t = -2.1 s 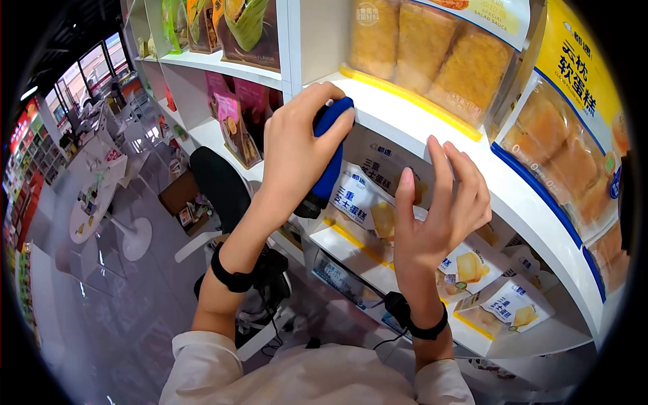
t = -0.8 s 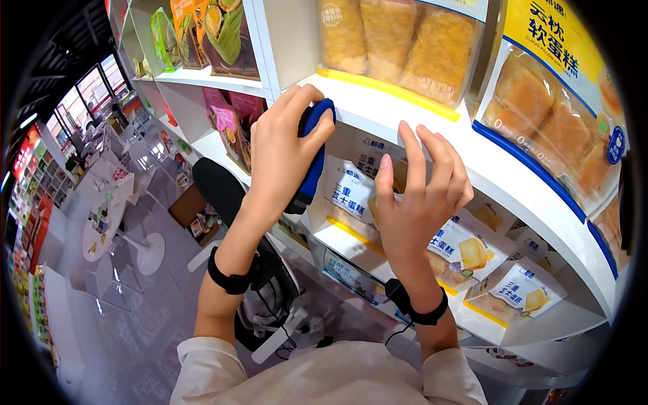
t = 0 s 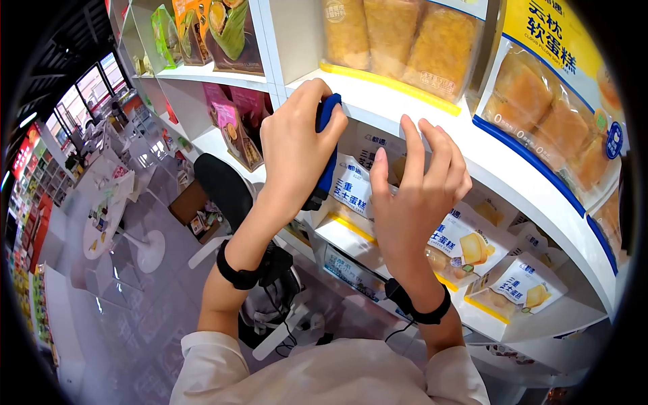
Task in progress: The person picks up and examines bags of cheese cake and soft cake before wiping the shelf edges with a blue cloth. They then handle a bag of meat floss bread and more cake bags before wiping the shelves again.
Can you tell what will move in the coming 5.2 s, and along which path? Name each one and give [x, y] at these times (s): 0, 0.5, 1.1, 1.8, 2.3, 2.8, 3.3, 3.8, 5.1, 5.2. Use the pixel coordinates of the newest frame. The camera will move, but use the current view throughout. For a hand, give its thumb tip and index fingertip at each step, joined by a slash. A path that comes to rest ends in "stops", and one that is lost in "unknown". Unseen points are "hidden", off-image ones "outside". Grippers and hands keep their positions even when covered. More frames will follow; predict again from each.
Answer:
blue and black cleaning cloth: [330, 160] [339, 166] [309, 152] [314, 158] [309, 152] [311, 152] [312, 152] [288, 172] [275, 201] [268, 179]
left hand: [335, 107]/[322, 102] [343, 111]/[331, 107] [317, 104]/[305, 103] [316, 104]/[303, 102] [309, 104]/[297, 103] [313, 106]/[301, 104] [308, 106]/[295, 105] [276, 147]/[283, 120] [275, 160]/[286, 154] [276, 140]/[283, 136]

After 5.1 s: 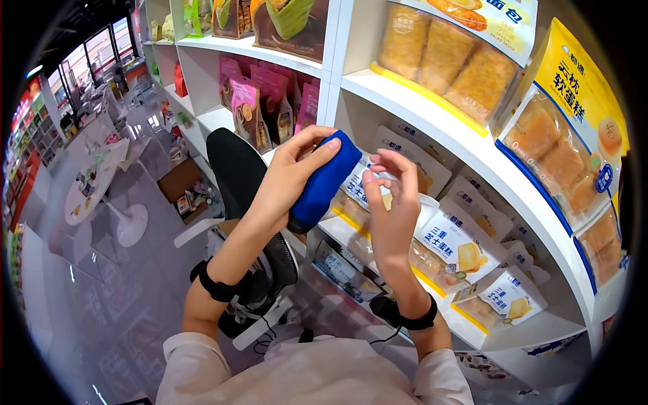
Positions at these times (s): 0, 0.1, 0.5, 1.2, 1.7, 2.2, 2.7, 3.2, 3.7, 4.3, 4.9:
blue and black cleaning cloth: [325, 181] [322, 159] [353, 139] [234, 198] [354, 133] [340, 127] [348, 126] [332, 119] [331, 118] [334, 121] [347, 124]
left hand: [338, 141]/[342, 139] [342, 122]/[342, 121] [374, 107]/[362, 99] [280, 140]/[272, 133] [385, 104]/[377, 103] [367, 102]/[360, 100] [371, 95]/[357, 89] [360, 89]/[347, 85] [354, 86]/[340, 81] [357, 87]/[344, 79] [365, 90]/[354, 83]
right hand: [368, 173]/[381, 155] [394, 155]/[406, 136] [405, 123]/[418, 107] [401, 118]/[415, 111] [410, 125]/[420, 109] [408, 122]/[417, 106] stops

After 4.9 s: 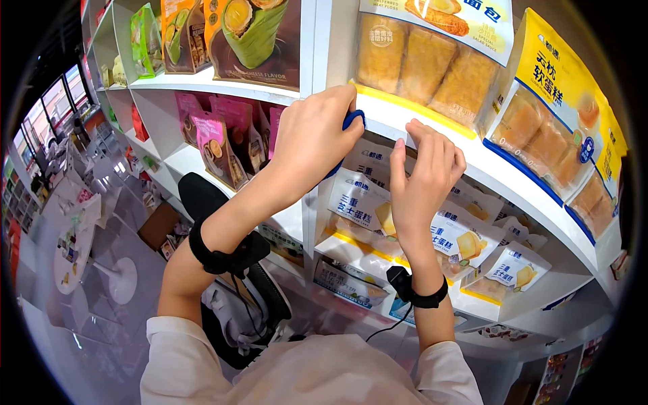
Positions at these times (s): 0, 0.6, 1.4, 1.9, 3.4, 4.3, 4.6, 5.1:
blue and black cleaning cloth: [342, 158] [332, 154] [299, 144] [315, 145] [330, 203] [342, 236] [340, 219] [325, 168]
left hand: [354, 117]/[342, 112] [342, 115]/[328, 109] [299, 103]/[287, 104] [323, 131]/[312, 133] [293, 181]/[297, 161] [348, 239]/[341, 204] [339, 215]/[339, 193] [324, 141]/[297, 122]
right hand: [401, 143]/[411, 130] [403, 144]/[412, 132] [402, 144]/[411, 129] [402, 146]/[410, 129] [352, 231]/[365, 210] [351, 224]/[364, 193] [348, 196]/[363, 174] [329, 134]/[340, 114]

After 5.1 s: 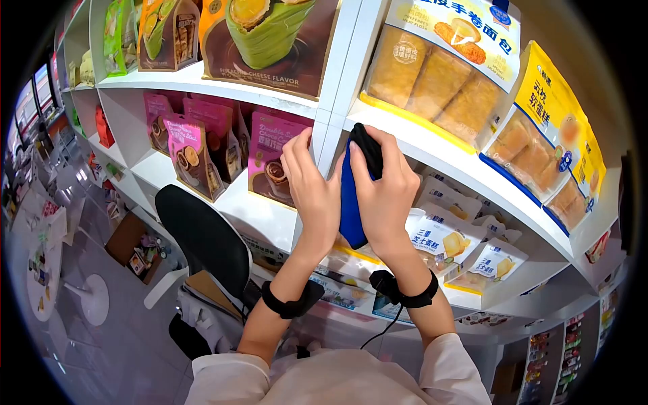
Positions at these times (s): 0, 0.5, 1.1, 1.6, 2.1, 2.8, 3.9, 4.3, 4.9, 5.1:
blue and black cleaning cloth: [353, 187] [339, 178] [333, 181] [343, 187] [336, 182] [333, 183] [344, 185] [348, 189] [336, 186] [346, 191]
right hand: [357, 151]/[371, 131] [346, 141]/[360, 135] [343, 130]/[359, 133] [353, 133]/[368, 136] [346, 136]/[362, 134] [342, 135]/[358, 132] [358, 131]/[373, 131] [357, 132]/[374, 132] [344, 135]/[362, 132] [354, 136]/[372, 136]

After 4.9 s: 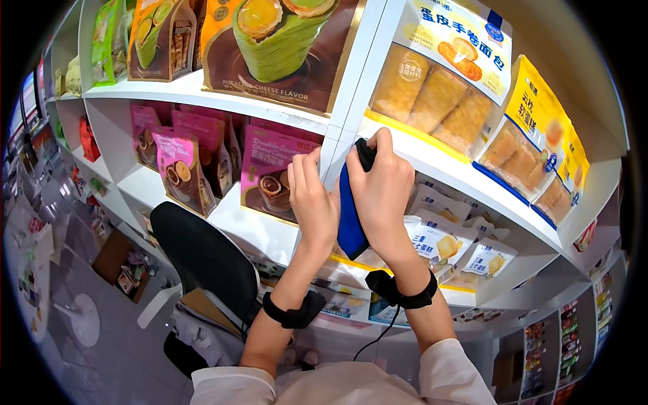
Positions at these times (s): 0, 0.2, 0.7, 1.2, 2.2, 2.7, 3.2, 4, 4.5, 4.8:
blue and black cleaning cloth: [349, 200] [359, 205] [355, 200] [440, 232] [360, 204] [390, 260] [392, 311] [371, 304] [378, 305] [371, 313]
left hand: [338, 173]/[321, 151] [338, 172]/[320, 150] [336, 174]/[321, 151] [340, 172]/[323, 154] [339, 174]/[321, 155] [344, 174]/[324, 156] [389, 313]/[391, 282] [355, 308]/[349, 285] [356, 303]/[356, 291] [359, 312]/[364, 296]
right hand: [355, 151]/[374, 148] [366, 152]/[382, 152] [361, 148]/[379, 147] [461, 187]/[472, 195] [365, 157]/[382, 155] [389, 243]/[399, 235] [404, 299]/[406, 283] [392, 304]/[397, 289] [395, 310]/[400, 293] [384, 329]/[386, 299]

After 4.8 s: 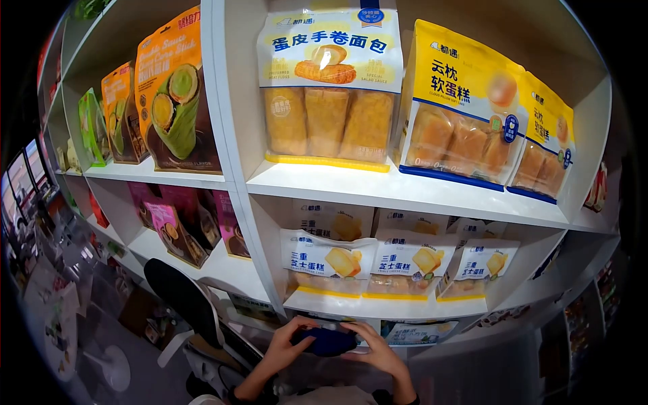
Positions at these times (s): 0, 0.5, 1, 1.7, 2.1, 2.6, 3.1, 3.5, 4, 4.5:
left hand: [313, 339]/[315, 324] [328, 348]/[328, 327] [321, 340]/[318, 326] [321, 344]/[319, 328] [320, 342]/[318, 333] [312, 325]/[314, 321] [313, 340]/[311, 313] [307, 342]/[309, 325] [307, 323]/[308, 318] [317, 329]/[313, 311]
right hand: [343, 355]/[343, 325] [330, 352]/[334, 337] [346, 333]/[353, 325] [347, 334]/[347, 327] [340, 351]/[341, 333] [360, 323]/[359, 321] [343, 343]/[346, 314] [343, 344]/[344, 326] [345, 333]/[344, 329] [351, 330]/[347, 328]

